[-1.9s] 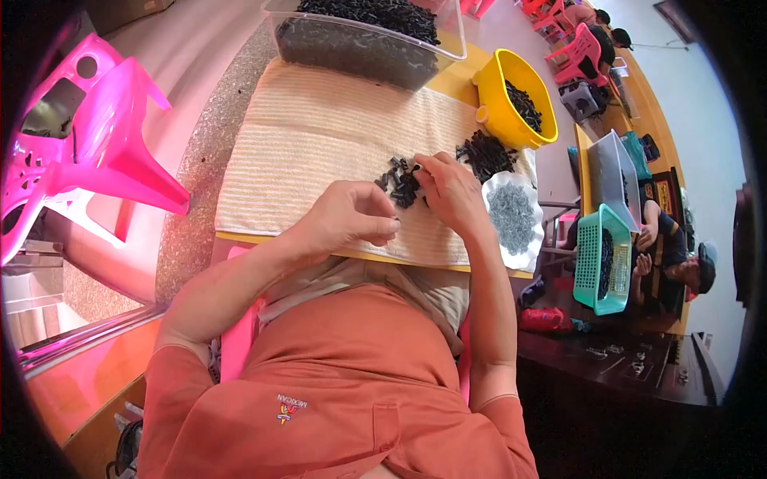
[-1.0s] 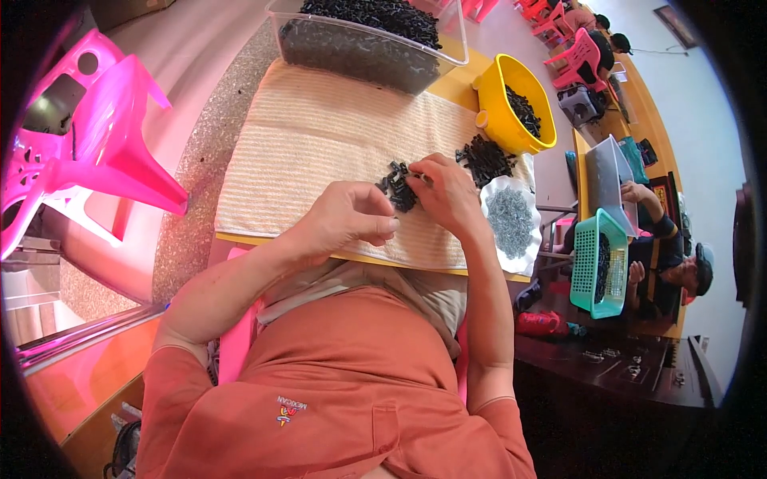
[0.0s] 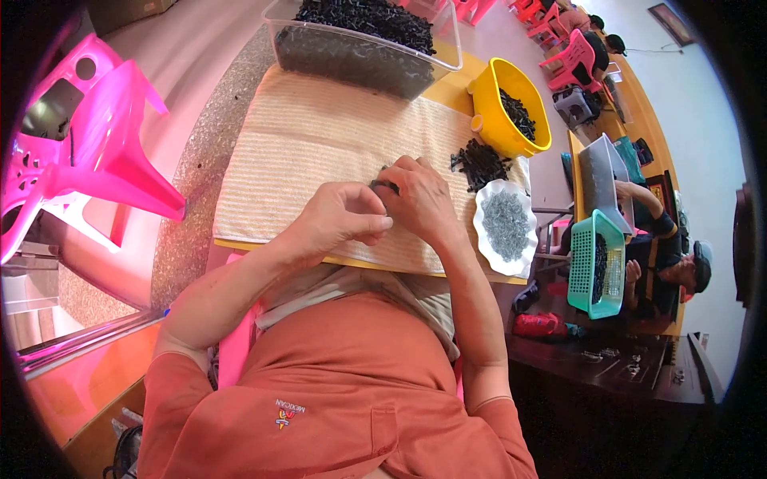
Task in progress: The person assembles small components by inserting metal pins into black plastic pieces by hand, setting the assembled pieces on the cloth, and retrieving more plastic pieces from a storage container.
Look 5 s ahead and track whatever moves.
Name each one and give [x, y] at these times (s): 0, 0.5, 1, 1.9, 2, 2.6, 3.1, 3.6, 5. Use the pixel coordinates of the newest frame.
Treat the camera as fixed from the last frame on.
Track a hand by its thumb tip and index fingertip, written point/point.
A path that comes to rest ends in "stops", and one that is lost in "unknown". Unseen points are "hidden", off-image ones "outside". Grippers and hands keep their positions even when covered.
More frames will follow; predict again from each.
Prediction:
small pile of black plastic pieces: [385, 184] [399, 196] [403, 194] [395, 188] [393, 187] [389, 187] [388, 185] [398, 191] [398, 191]
small black plastic piece: hidden hidden hidden hidden hidden hidden hidden [400, 194] [392, 227]
left hand: [388, 222]/[381, 218] [383, 213]/[376, 209] [379, 205]/[371, 202] [380, 206]/[372, 203] [380, 205]/[372, 202] [380, 206]/[372, 204] [379, 206]/[371, 204] [379, 207]/[374, 206] [385, 230]/[382, 217]
right hand: [385, 191]/[386, 184] [409, 181]/[411, 172] [426, 184]/[429, 176] [407, 191]/[404, 171] [404, 191]/[403, 171] [397, 191]/[401, 180] [399, 185]/[399, 176] [405, 201]/[405, 191] [398, 226]/[399, 224]

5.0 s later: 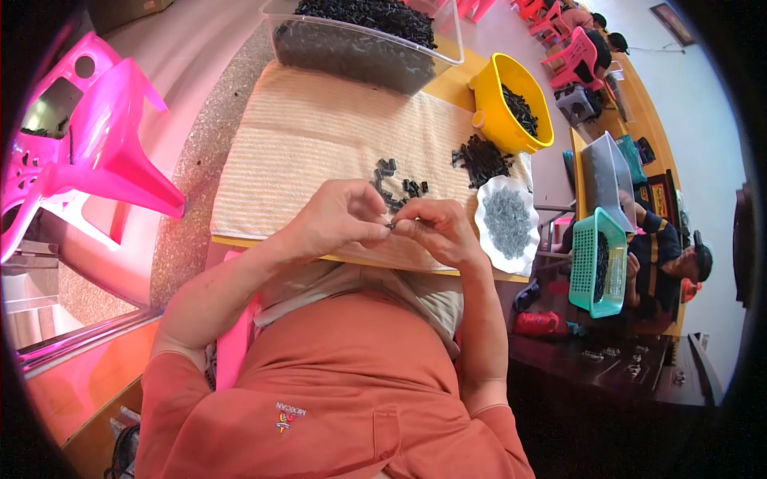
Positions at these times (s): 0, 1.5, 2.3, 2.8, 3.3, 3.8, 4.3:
small black plastic piece: hidden hidden hidden [422, 196] [429, 205] [397, 220] hidden
left hand: [384, 228]/[381, 215] [384, 221]/[377, 209] [379, 202]/[371, 200] [376, 191]/[368, 192] [381, 200]/[373, 199] [392, 223]/[392, 215] [392, 226]/[389, 213]
right hand: [398, 223]/[399, 222] [382, 227]/[393, 211] [519, 137]/[537, 123] [424, 211]/[428, 192] [424, 214]/[425, 200] [393, 237]/[399, 224] [385, 239]/[392, 216]

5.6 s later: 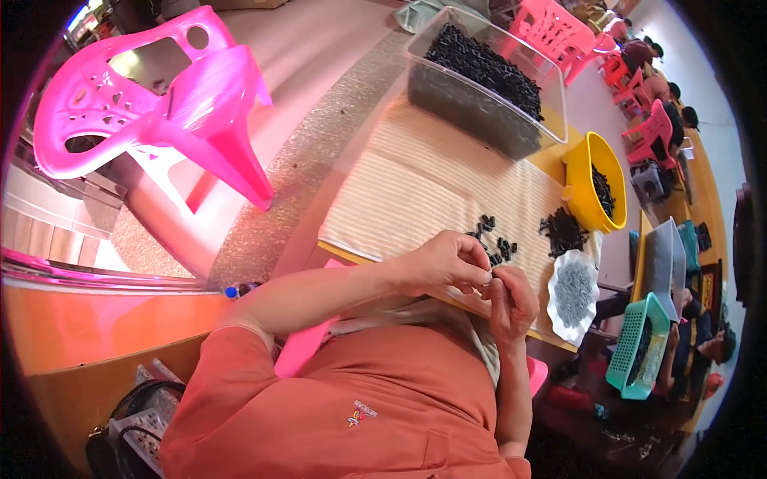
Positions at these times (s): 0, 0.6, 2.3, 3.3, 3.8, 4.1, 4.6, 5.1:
right hand: [496, 282]/[494, 273] [496, 294]/[506, 280] [541, 315]/[555, 306] [552, 321]/[556, 313] [560, 315]/[562, 310] stops

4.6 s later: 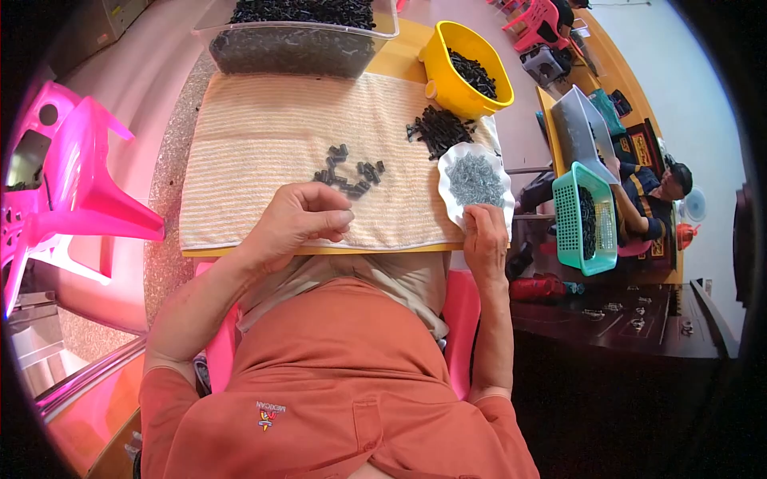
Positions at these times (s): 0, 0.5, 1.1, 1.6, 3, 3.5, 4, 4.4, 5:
small metal pin: hidden [473, 209] [472, 207] [460, 216] [435, 218] hidden hidden hidden hidden
right hand: [470, 215]/[470, 209] [471, 213]/[475, 208] [471, 210]/[478, 206] [460, 222]/[467, 215] [438, 224]/[436, 218] [451, 215]/[457, 210] [532, 212]/[539, 194] [644, 309]/[643, 280] [636, 315]/[636, 292]

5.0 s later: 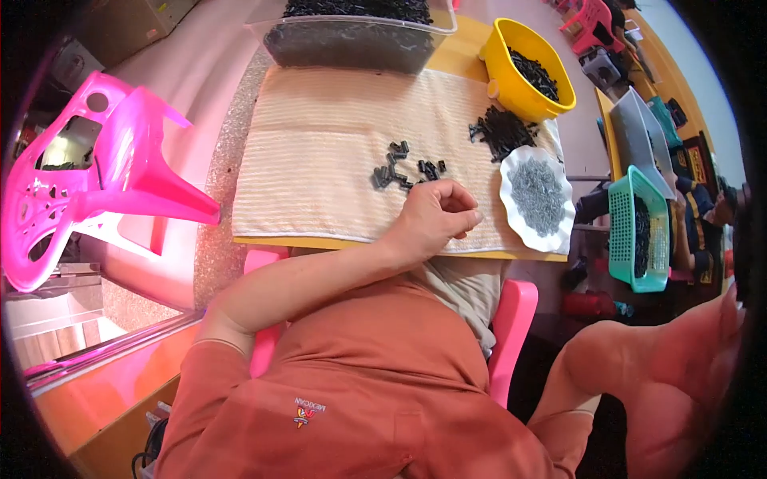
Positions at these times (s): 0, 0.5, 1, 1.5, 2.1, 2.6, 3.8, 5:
small black plastic piece: hidden hidden hidden hidden [467, 206] [464, 209] [460, 215] [439, 167]
left hand: [478, 215]/[473, 211] [478, 214]/[472, 209] [483, 210]/[476, 203] [468, 210]/[463, 204] [457, 209]/[461, 202] [455, 212]/[457, 204] [456, 221]/[458, 211] [436, 174]/[431, 166]
right hand: [679, 347]/[683, 323] [668, 337]/[673, 306] [500, 209]/[510, 189] [470, 220]/[472, 205] [475, 217]/[475, 211] [472, 217]/[472, 211] [467, 219]/[468, 217] [465, 194]/[467, 177]

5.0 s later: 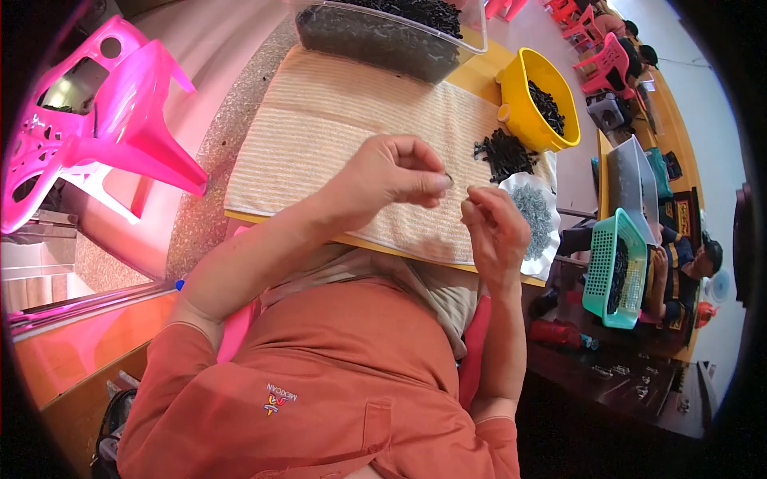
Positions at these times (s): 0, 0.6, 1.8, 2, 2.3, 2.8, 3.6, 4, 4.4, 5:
small black plastic piece: [448, 177] [424, 132] [423, 135] [423, 135] [420, 133] [417, 128] [412, 123] stops
left hand: [444, 184]/[440, 175] [416, 133]/[412, 126] [419, 139]/[414, 134] [418, 138]/[414, 135] [417, 136]/[412, 133] [413, 131]/[407, 129] [410, 128]/[402, 124] stops
right hand: [464, 207]/[469, 192] [429, 181]/[433, 171] [418, 191]/[419, 174] [408, 189]/[403, 170] [409, 187]/[404, 170] [412, 165]/[409, 150] [424, 170]/[424, 159] [420, 167]/[419, 153] [408, 167]/[405, 152] [438, 180]/[439, 172]

